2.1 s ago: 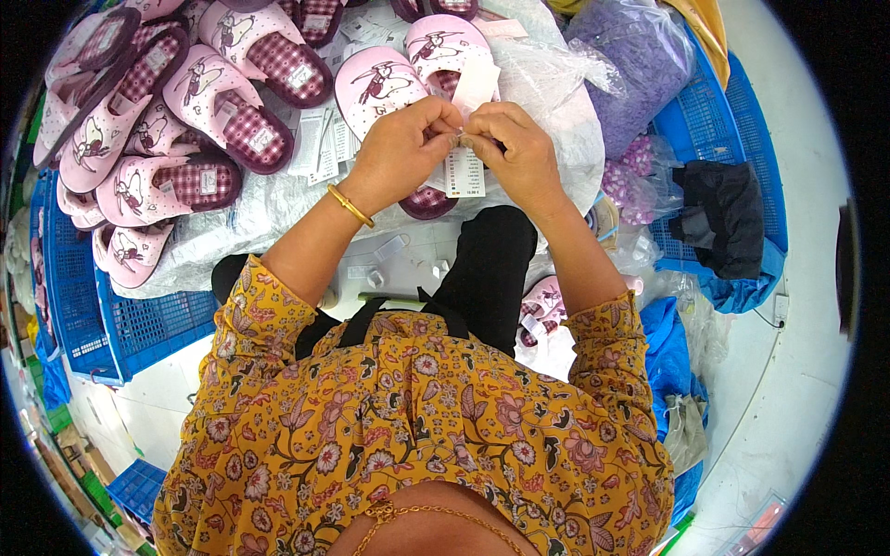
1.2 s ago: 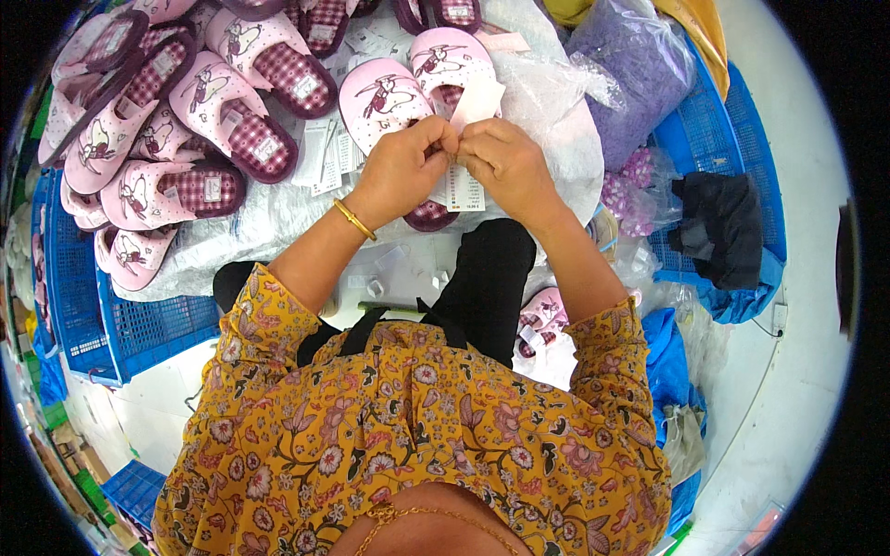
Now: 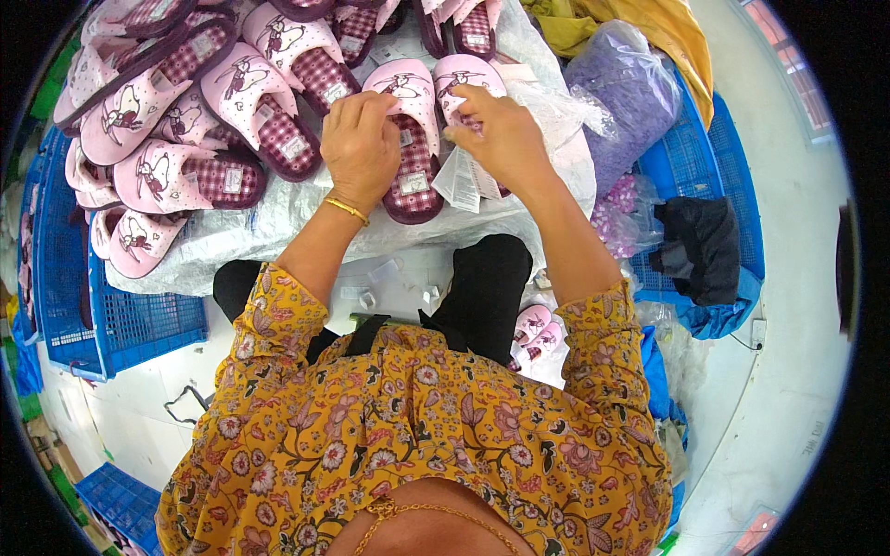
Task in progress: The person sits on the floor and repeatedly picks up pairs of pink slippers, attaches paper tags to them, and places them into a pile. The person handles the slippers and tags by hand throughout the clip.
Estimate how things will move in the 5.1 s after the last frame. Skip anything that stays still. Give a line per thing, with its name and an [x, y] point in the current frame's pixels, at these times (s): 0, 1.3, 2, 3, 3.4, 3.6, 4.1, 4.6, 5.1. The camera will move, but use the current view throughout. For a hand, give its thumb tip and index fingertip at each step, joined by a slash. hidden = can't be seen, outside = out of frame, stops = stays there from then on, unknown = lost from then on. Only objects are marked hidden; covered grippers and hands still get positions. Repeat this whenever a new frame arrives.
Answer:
pink slipper with plaid insole: [406, 139] outside hidden outside outside outside outside hidden hidden
pink slipper with plaid insole: [474, 118] outside hidden outside outside outside outside hidden hidden
pink slipper with plaid insole: hidden hidden [350, 59] [404, 115] stops
pink slipper with plaid insole: hidden hidden [408, 12] [463, 111] [475, 119] stops
pale pink paper tag: hidden hidden hidden [506, 68] [505, 71] [502, 73] [535, 52] [512, 99] [539, 137]
left hand: [386, 120]/[393, 102] [357, 182]/[350, 162] [347, 178]/[340, 157] [334, 185]/[329, 166] [338, 190]/[327, 171] [338, 192]/[328, 173] [346, 174]/[339, 144] [502, 109]/[493, 95] [544, 128]/[542, 132]
right hand: [452, 136]/[460, 93] outside [421, 43]/[408, 5] [468, 126]/[479, 103] [524, 73]/[522, 50] [523, 79]/[514, 59] [547, 61]/[551, 56] [537, 151]/[539, 136] [507, 184]/[512, 178]

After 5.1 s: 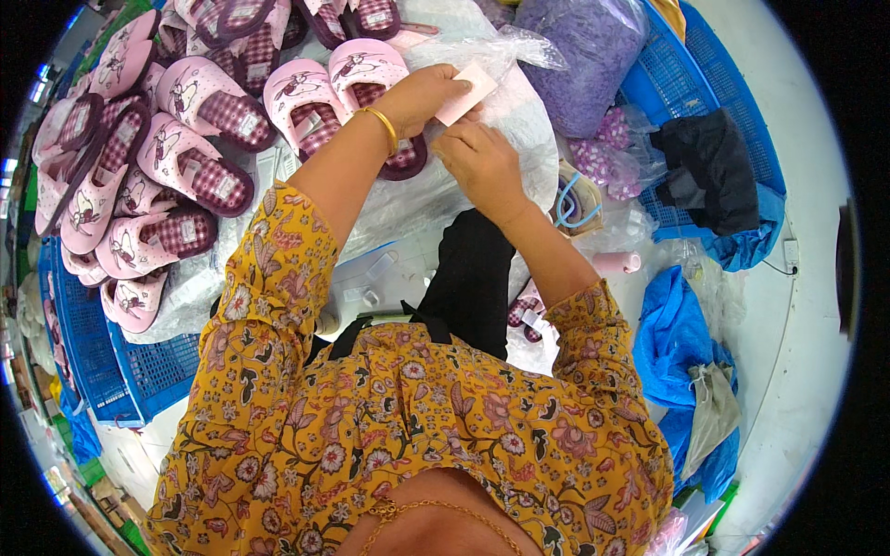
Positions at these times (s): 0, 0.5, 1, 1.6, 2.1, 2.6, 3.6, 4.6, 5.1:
pale pink paper tag: [464, 93] [464, 95] [465, 94] [463, 94] [466, 96] [467, 98] [436, 160] [420, 170] [384, 272]
thin plastic tag string: hidden hidden hidden hidden hidden hidden [443, 213] [439, 251] [430, 292]
left hand: [469, 82]/[473, 87] [468, 87]/[470, 92] [469, 87]/[473, 92] [467, 85]/[472, 89] [471, 87]/[476, 90] [472, 88]/[475, 91] [431, 150]/[447, 144] [414, 165]/[433, 154] [384, 224]/[400, 230]
right hand: [441, 155]/[442, 147] [447, 154]/[443, 144] [440, 155]/[440, 148] [443, 154]/[442, 149] [450, 149]/[451, 145] [391, 282]/[390, 270] [440, 209]/[443, 191] [445, 207]/[447, 191] [433, 249]/[429, 238]

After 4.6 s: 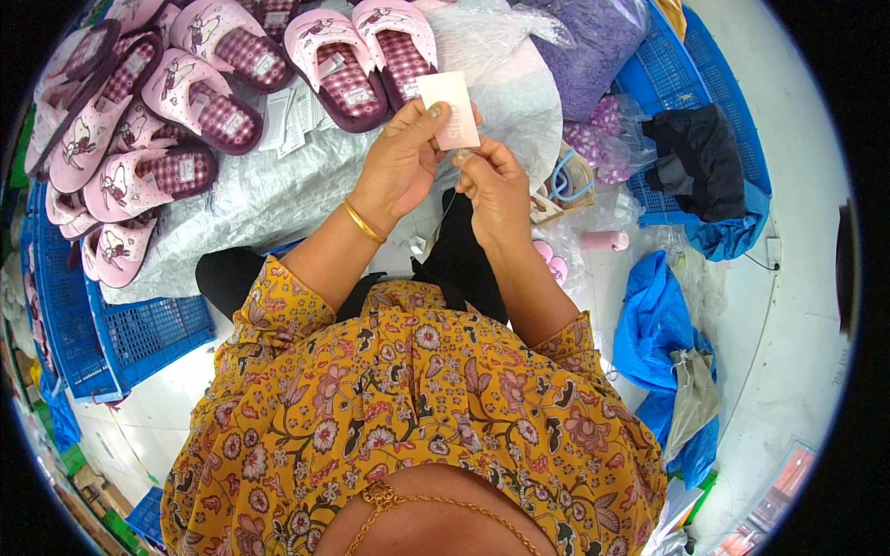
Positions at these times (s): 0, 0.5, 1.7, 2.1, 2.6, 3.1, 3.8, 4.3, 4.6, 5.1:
pale pink paper tag: [448, 110] [403, 211] [382, 234] [371, 224] [366, 237] hidden hidden hidden hidden hidden
white barcode tag: hidden [281, 121] [280, 130] [274, 129] [276, 134] [311, 191] [297, 208] [306, 235] [309, 244] [312, 231]
thin plastic tag string: [451, 199] [442, 236] [395, 209] hidden hidden hidden hidden hidden hidden hidden
left hand: [439, 107]/[457, 101] [402, 163]/[417, 171] [296, 156]/[287, 136] [293, 157]/[288, 144] [292, 157]/[291, 149] [333, 238]/[321, 226] [319, 222]/[323, 209] [319, 218]/[318, 206] [299, 198]/[321, 203] [320, 208]/[321, 207]
right hand: [461, 154]/[461, 141] [446, 195]/[443, 184] [392, 185]/[391, 171] [389, 187]/[386, 172] [381, 193]/[377, 179] [337, 171]/[339, 165] [330, 203]/[319, 192] [340, 206]/[339, 196] [343, 201]/[343, 190] [352, 194]/[352, 177]

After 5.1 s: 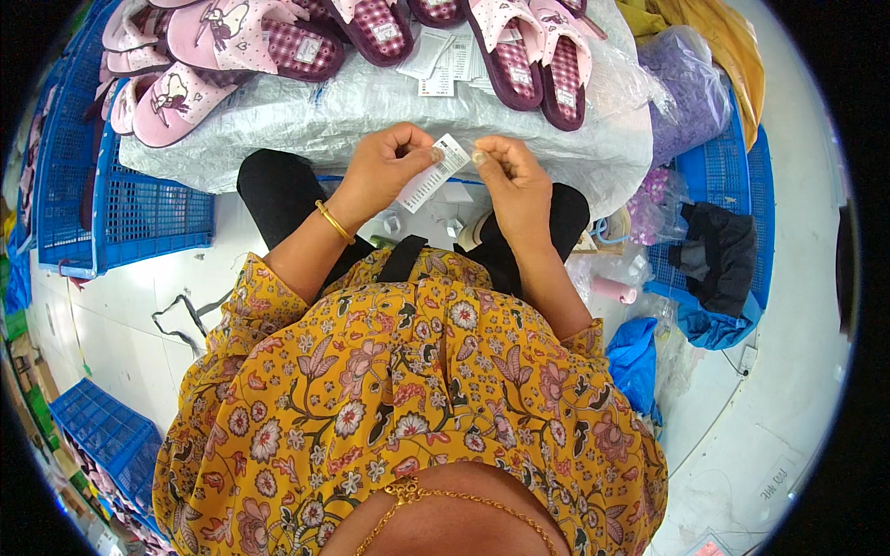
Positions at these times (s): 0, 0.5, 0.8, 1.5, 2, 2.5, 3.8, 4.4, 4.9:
white barcode tag: [432, 174] [435, 179] [419, 202] [463, 175] [462, 176] [467, 187] [454, 182] [454, 198] [456, 185]
white folded paper label: hidden hidden [426, 55] [429, 54] [430, 61] [440, 142] [442, 144] [442, 161] [457, 179]
left hand: [437, 156]/[434, 155] [447, 178]/[440, 169] [438, 175]/[436, 182] [410, 83]/[421, 59] [406, 95]/[416, 83] [409, 163]/[429, 151] [428, 160]/[433, 147] [442, 167]/[440, 171] [452, 168]/[443, 167]
right hand: [476, 158]/[480, 142] [463, 170]/[466, 163] [448, 190]/[452, 183] [460, 174]/[464, 166] [459, 177]/[463, 169] [468, 133]/[468, 131] [458, 157]/[461, 142] [447, 179]/[451, 168] [456, 182]/[460, 167]

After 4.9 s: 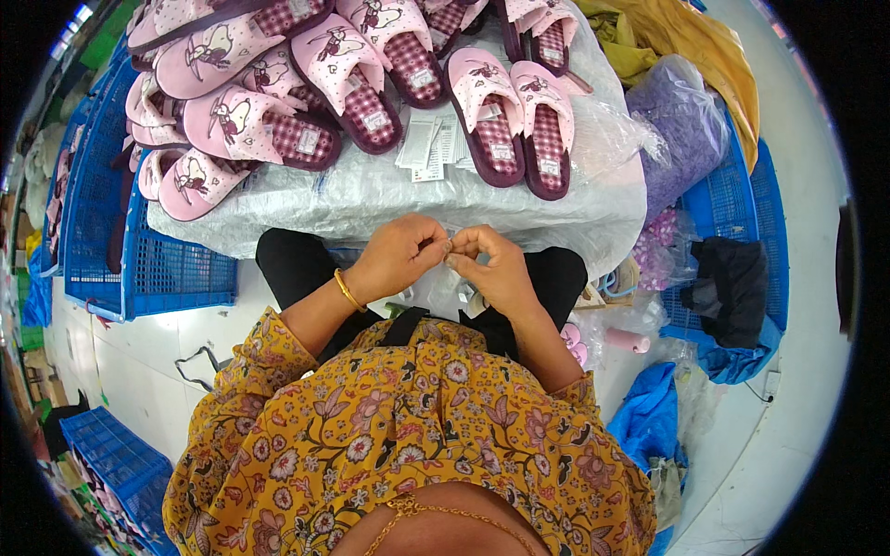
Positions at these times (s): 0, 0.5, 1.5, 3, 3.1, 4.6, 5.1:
pink slipper with plaid insole: [485, 115] [485, 115] [544, 136] stops
pink slipper with plaid insole: [544, 129] [544, 129] [597, 152] stops
white barcode tag: [451, 261] [454, 249] [471, 254] [449, 267] [448, 268] [457, 245] [427, 256]
white folded paper label: [450, 257] [464, 271] [483, 282] hidden hidden [489, 277] [480, 277]
small white printed tag: hidden hidden hidden [446, 120] [446, 118] [469, 157] [477, 198]
left hand: [444, 248]/[437, 246] [466, 131]/[452, 93] [573, 143]/[586, 142] [430, 129]/[425, 117] [430, 129]/[428, 116] [457, 169]/[449, 156] [453, 209]/[468, 191]
right hand: [449, 260]/[453, 245] [461, 256]/[463, 245] [500, 269]/[500, 261] [488, 274]/[487, 269] [491, 275]/[491, 270] [486, 204]/[502, 169] [468, 207]/[475, 187]

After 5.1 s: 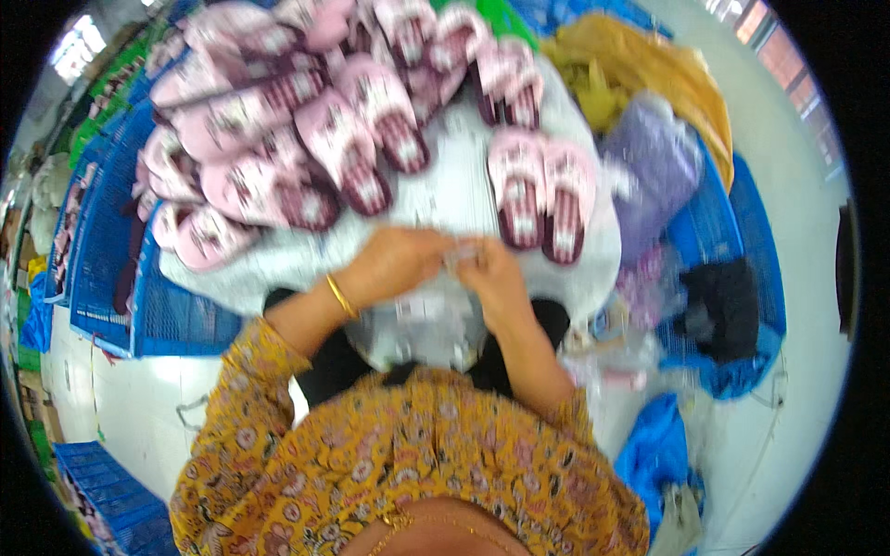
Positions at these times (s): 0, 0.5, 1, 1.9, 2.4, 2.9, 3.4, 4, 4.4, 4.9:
white barcode tag: [419, 307] [426, 317] [418, 339] [448, 317] [442, 315] [438, 318] [441, 311] [448, 312] [445, 308] [430, 307]
white folded paper label: [467, 324] [461, 325] [455, 342] [459, 320] [462, 307] [455, 304] [459, 303] [455, 322] [452, 335] [446, 330]
small white printed tag: [460, 254] [453, 278] [449, 284] hidden hidden hidden hidden hidden hidden hidden
thin plastic tag string: hidden hidden hidden hidden [478, 307] [474, 302] [478, 298] [471, 294] [490, 275] [513, 293]
left hand: [440, 265]/[452, 248] [450, 280]/[451, 277] [441, 276]/[436, 274] [447, 279]/[447, 271] [393, 232]/[392, 225] [398, 239]/[396, 220] [405, 233]/[404, 217] [447, 320]/[457, 291] [438, 321]/[450, 303] [426, 316]/[442, 293]
right hand: [454, 262]/[460, 245] [456, 283]/[461, 270] [449, 302]/[452, 283] [464, 296]/[463, 293] [481, 287]/[478, 286] [481, 285]/[477, 284] [487, 282]/[481, 282] [488, 278]/[480, 276] [518, 253]/[510, 252] [554, 279]/[540, 276]

